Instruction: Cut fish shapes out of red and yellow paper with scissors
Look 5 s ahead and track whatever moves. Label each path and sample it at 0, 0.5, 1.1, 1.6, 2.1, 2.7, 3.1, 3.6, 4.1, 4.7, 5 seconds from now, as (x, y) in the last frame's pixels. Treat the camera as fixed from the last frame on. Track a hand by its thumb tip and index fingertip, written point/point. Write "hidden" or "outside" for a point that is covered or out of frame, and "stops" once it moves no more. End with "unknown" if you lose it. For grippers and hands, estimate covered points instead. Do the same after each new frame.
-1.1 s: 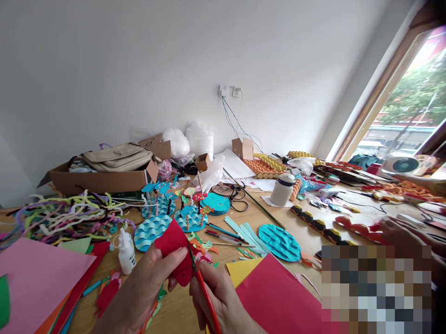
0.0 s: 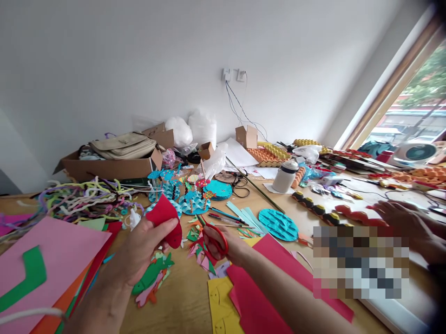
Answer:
red-handled scissors: (211, 237) (223, 215) (223, 209) (225, 209) (207, 252) (205, 257) (206, 257) (206, 258) (207, 258) (208, 261) (210, 263)
red paper fish cutout: (166, 217) (187, 232) (197, 211) (195, 207) (178, 207) (183, 213) (183, 214) (184, 214) (185, 216) (188, 220) (189, 221)
left hand: (180, 221)/(173, 234) (197, 239)/(195, 232) (189, 215)/(191, 222) (193, 214)/(188, 219) (181, 213)/(180, 222) (187, 219)/(186, 223) (189, 220)/(189, 225) (189, 219)/(190, 227) (189, 219)/(190, 228) (191, 220)/(193, 233) (192, 222)/(192, 234)
right hand: (204, 224)/(207, 245) (208, 226)/(215, 222) (205, 211)/(210, 207) (206, 209)/(212, 206) (199, 251)/(207, 268) (200, 259)/(209, 273) (198, 255)/(210, 271) (200, 258)/(212, 272) (201, 259)/(214, 273) (201, 262)/(215, 278) (201, 263)/(216, 278)

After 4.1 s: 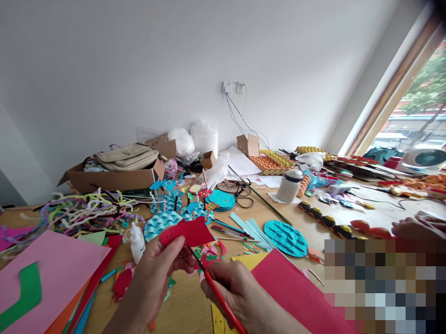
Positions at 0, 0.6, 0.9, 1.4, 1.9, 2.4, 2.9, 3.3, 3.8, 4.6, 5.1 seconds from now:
red-handled scissors: (210, 280) (212, 284) (213, 285) (214, 283) (215, 284) (216, 288) (217, 288) (217, 285) (219, 273) (218, 274) (216, 271)
red paper fish cutout: (187, 233) (190, 237) (191, 238) (192, 240) (195, 242) (197, 248) (199, 249) (198, 245) (195, 244) (195, 243) (195, 237)
left hand: (191, 236)/(192, 246) (193, 237)/(195, 251) (194, 240)/(194, 253) (196, 242)/(193, 256) (194, 241)/(190, 254) (196, 245)/(194, 259) (197, 244)/(193, 260) (195, 240)/(194, 240) (200, 246)/(201, 242) (204, 241)/(200, 250) (203, 238)/(196, 249)
right hand: (204, 281)/(218, 298) (205, 284)/(219, 304) (204, 285)/(220, 304) (207, 286)/(223, 305) (209, 290)/(224, 303) (210, 294)/(225, 309) (210, 294)/(228, 308) (209, 287)/(227, 306) (212, 268)/(209, 296) (214, 272)/(207, 296) (211, 267)/(205, 294)

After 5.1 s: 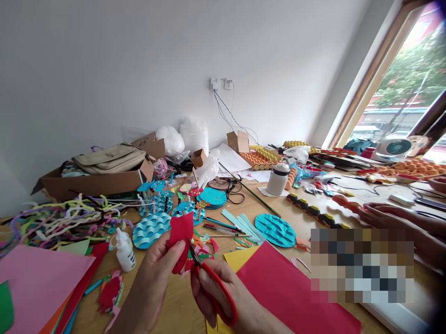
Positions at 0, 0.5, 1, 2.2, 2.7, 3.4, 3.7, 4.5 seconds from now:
red paper fish cutout: (181, 238) (183, 239) (183, 240) (182, 242) (184, 246) (182, 248) stops
left hand: (190, 238)/(182, 251) (190, 241)/(186, 254) (193, 241)/(181, 254) (192, 245)/(187, 251) (194, 249)/(188, 254) (188, 246)/(186, 251) (190, 247)/(189, 253) (189, 247)/(193, 246)
right hand: (198, 268)/(194, 295) (198, 268)/(192, 294) (201, 270)/(194, 295) (198, 271)/(196, 295) (198, 273)/(196, 294) (196, 278)/(194, 298) stops

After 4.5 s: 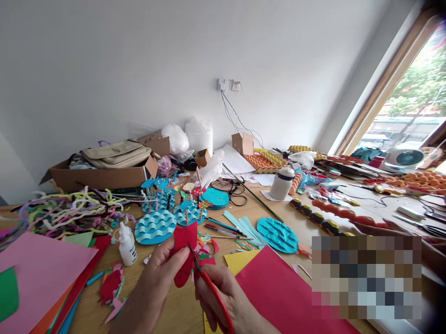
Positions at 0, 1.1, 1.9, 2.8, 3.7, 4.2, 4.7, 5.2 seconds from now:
red-handled scissors: (204, 276) (203, 281) (202, 281) (202, 282) (202, 284) (201, 284) (199, 286) (206, 292)
red paper fish cutout: (185, 250) (183, 259) (185, 258) (181, 262) (181, 265) (181, 267) (178, 270) (190, 265)
left hand: (192, 246)/(196, 245) (188, 248)/(194, 248) (190, 247)/(195, 244) (188, 248)/(193, 247) (186, 246)/(189, 245) (186, 247)/(188, 252) (183, 246)/(180, 255) (187, 248)/(184, 250)
right hand: (198, 275)/(195, 298) (190, 283)/(199, 301) (192, 277)/(198, 303) (188, 288)/(201, 306) (193, 289)/(205, 305) (192, 287)/(205, 305) (190, 291)/(201, 307) (193, 280)/(189, 301)

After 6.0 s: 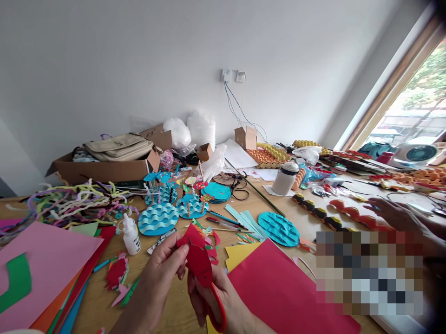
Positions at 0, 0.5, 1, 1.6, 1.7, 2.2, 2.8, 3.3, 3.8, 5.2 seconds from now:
red-handled scissors: (215, 295) (217, 297) (216, 295) (215, 298) (215, 298) (216, 299) (213, 296) (212, 295) (212, 295) (205, 283)
red paper fish cutout: (197, 255) (202, 254) (202, 253) (200, 255) (199, 256) (199, 260) (193, 265) (194, 272) (193, 274) (186, 281)
left hand: (193, 244)/(189, 252) (196, 245)/(192, 251) (196, 246)/(191, 251) (192, 242)/(188, 254) (193, 243)/(188, 255) (193, 244)/(192, 251) (187, 242)/(186, 253) (191, 246)/(188, 261) (192, 247)/(190, 259) (188, 248)/(184, 263)
right hand: (198, 271)/(188, 291) (198, 269)/(189, 284) (198, 270)/(191, 284) (194, 268)/(193, 290) (194, 269)/(192, 290) (195, 269)/(192, 290) (193, 271)/(180, 290) (194, 271)/(181, 297) (199, 271)/(192, 296) (188, 278)/(196, 299)

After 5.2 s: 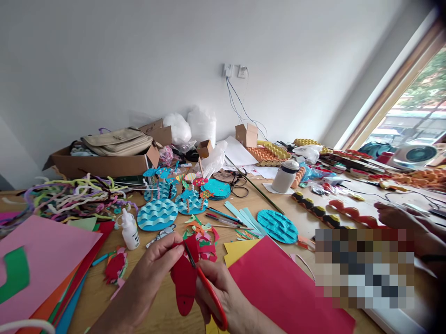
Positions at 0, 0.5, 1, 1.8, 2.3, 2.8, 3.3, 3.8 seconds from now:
red-handled scissors: (204, 278) (200, 283) (200, 284) (199, 288) (199, 290) (200, 291) (199, 291) (197, 296)
red paper fish cutout: (185, 276) (167, 287) (168, 289) (152, 291) (145, 292) (145, 291) (142, 292) (135, 296)
left hand: (187, 244)/(183, 258) (183, 252)/(170, 265) (184, 254)/(178, 268) (178, 259)/(167, 270) (179, 257)/(168, 271) (179, 258)/(171, 272) (178, 260)/(169, 272) (174, 269)/(161, 282)
right hand: (187, 273)/(195, 294) (186, 288)/(199, 298) (186, 283)/(197, 302) (186, 293)/(206, 303) (186, 294)/(203, 304) (188, 298)/(201, 306) (186, 299)/(202, 308) (184, 301)/(206, 308)

